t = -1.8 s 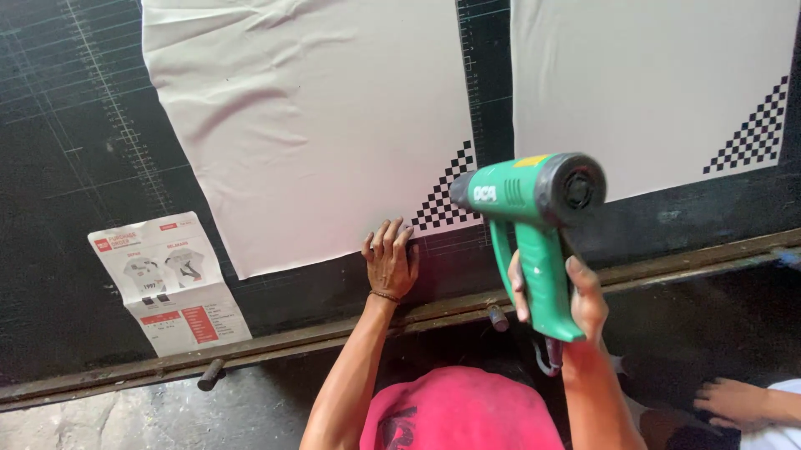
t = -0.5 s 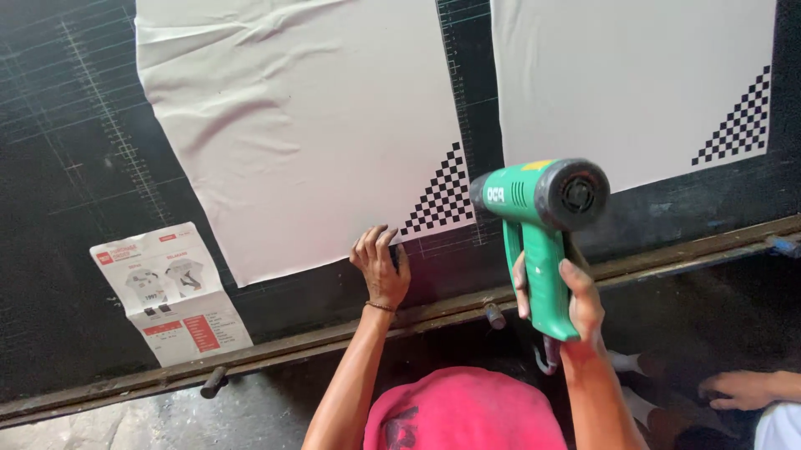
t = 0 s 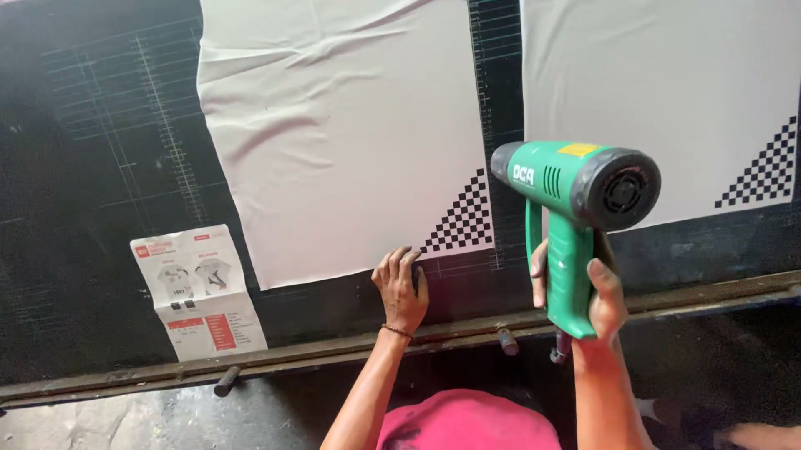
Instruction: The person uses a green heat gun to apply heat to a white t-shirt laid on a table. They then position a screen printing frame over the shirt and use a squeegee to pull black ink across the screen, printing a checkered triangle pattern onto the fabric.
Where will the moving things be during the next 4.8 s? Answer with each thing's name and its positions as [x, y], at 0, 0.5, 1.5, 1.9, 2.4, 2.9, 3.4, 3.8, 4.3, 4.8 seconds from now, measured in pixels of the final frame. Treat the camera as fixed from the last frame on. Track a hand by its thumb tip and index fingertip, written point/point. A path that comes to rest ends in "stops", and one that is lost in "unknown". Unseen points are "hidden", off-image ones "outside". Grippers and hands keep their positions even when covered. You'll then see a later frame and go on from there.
green heat gun: [567, 205] [565, 208] [567, 262] [533, 261] [531, 255] [541, 242] [540, 238] [562, 222] [564, 194] [558, 249]
left hand: [419, 270]/[420, 254] [421, 270]/[423, 258] [422, 276]/[423, 260] [415, 281]/[413, 263] [419, 282]/[418, 260] [427, 286]/[430, 257] [439, 283]/[443, 249] [435, 279]/[441, 250] [432, 288]/[432, 262] [430, 290]/[426, 265]
right hand: [597, 265]/[541, 245] [599, 256]/[538, 255] [589, 308]/[553, 313] [558, 307]/[522, 321] [562, 301]/[516, 291] [571, 293]/[531, 267] [567, 288]/[518, 279] [587, 273]/[543, 239] [586, 251]/[543, 213] [586, 296]/[539, 307]

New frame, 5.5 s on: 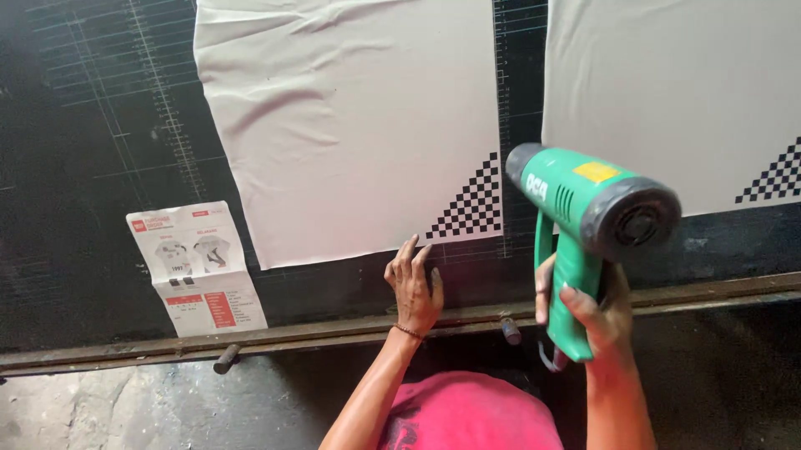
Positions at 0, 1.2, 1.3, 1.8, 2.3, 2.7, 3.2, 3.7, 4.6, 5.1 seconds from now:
green heat gun: [582, 222] [561, 257] [561, 257] [547, 278] [543, 303] [524, 323] [544, 273] [539, 263] [314, 319] [145, 318]
left hand: [433, 272]/[430, 248] [430, 274]/[428, 250] [429, 274]/[427, 250] [426, 276]/[423, 253] [419, 284]/[415, 262] [420, 286]/[416, 265] [423, 305]/[420, 284] [421, 355]/[417, 333] [266, 358]/[279, 331] [126, 361]/[124, 341]
right hand: [563, 289]/[556, 238] [547, 320]/[536, 301] [545, 316]/[538, 301] [555, 330]/[531, 330] [546, 341]/[526, 358] [531, 364]/[543, 359] [568, 313]/[576, 289] [562, 295]/[569, 271] [355, 348]/[362, 319] [223, 332]/[217, 319]

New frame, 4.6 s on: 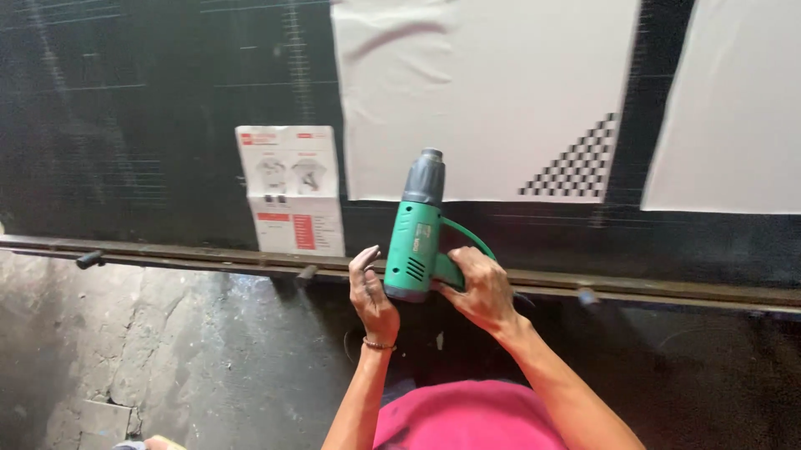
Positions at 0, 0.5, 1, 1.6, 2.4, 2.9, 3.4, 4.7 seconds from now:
green heat gun: [419, 240] [253, 220] [237, 211] [92, 219] hidden hidden hidden hidden
left hand: [365, 271]/[376, 250] [227, 257]/[229, 239] [161, 264]/[169, 250] outside outside outside outside outside
right hand: [435, 284]/[447, 258] [306, 252]/[304, 238] [282, 243]/[292, 209] [29, 259]/[49, 234] outside outside outside outside

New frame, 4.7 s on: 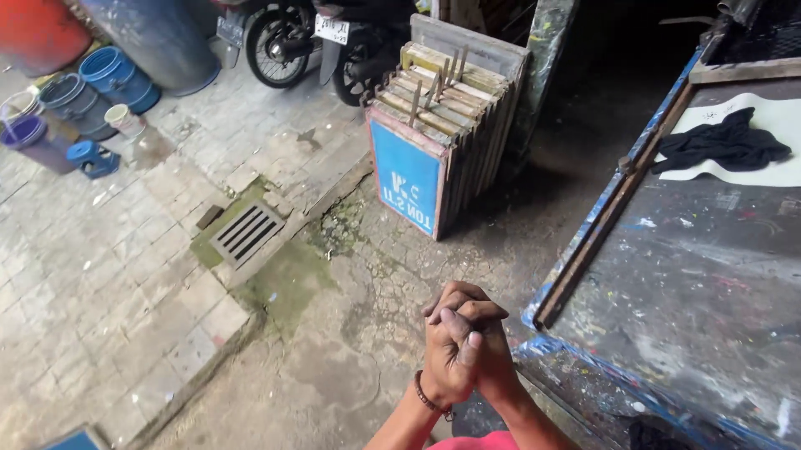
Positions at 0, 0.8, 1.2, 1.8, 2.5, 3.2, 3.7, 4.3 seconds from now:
wooden screen printing frame: [755, 40] [755, 40] [755, 40] [755, 40] outside outside outside outside
left hand: [478, 332]/[506, 316] [617, 28]/[634, 36] outside outside outside outside outside outside
right hand: [447, 312]/[437, 323] [597, 48]/[622, 46] outside outside [794, 49]/outside [782, 63]/[793, 75] [790, 53]/outside [785, 58]/[800, 70]

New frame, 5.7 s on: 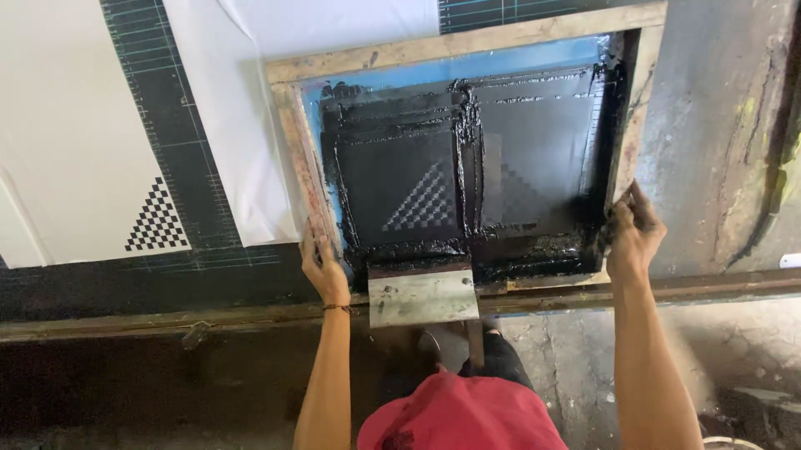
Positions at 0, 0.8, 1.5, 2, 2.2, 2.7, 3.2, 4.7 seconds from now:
metal-handled squeegee: [423, 296] [423, 296] [422, 300] [418, 281] [408, 286] [421, 279] [419, 283] [407, 229]
left hand: [321, 238]/[309, 224] [316, 235]/[311, 222] [399, 330]/[373, 301] [373, 296]/[369, 287] [360, 298]/[357, 283] [367, 293]/[374, 295] [367, 298]/[368, 297] [365, 244]/[352, 231]
right hand: [619, 202]/[633, 184] [618, 197]/[631, 183] [465, 333]/[465, 301] [458, 294]/[460, 280] [449, 302]/[451, 292] [465, 290]/[459, 283] [463, 295]/[459, 288] [434, 237]/[460, 227]

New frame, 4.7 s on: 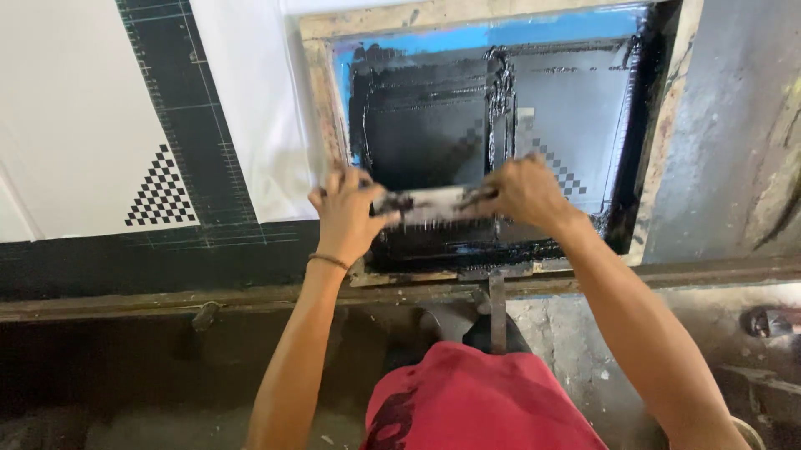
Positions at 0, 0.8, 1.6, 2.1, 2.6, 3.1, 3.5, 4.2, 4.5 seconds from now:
metal-handled squeegee: [436, 204] [444, 218] [442, 151] [443, 239] [441, 142] [444, 238] [434, 100] [439, 206] [443, 245]
left hand: [396, 216]/[382, 202] [394, 230]/[396, 224] [386, 182]/[387, 159] [392, 252]/[395, 242] [386, 172]/[386, 149] [394, 249]/[394, 242] [376, 129]/[377, 109] [386, 215]/[392, 210] [395, 247]/[396, 253]
right hand: [468, 211]/[494, 201] [501, 221]/[493, 219] [499, 145]/[495, 148] [501, 235]/[495, 234] [497, 137]/[494, 140] [496, 240]/[493, 235] [489, 94]/[492, 98] [497, 214]/[487, 205] [495, 255]/[489, 247]

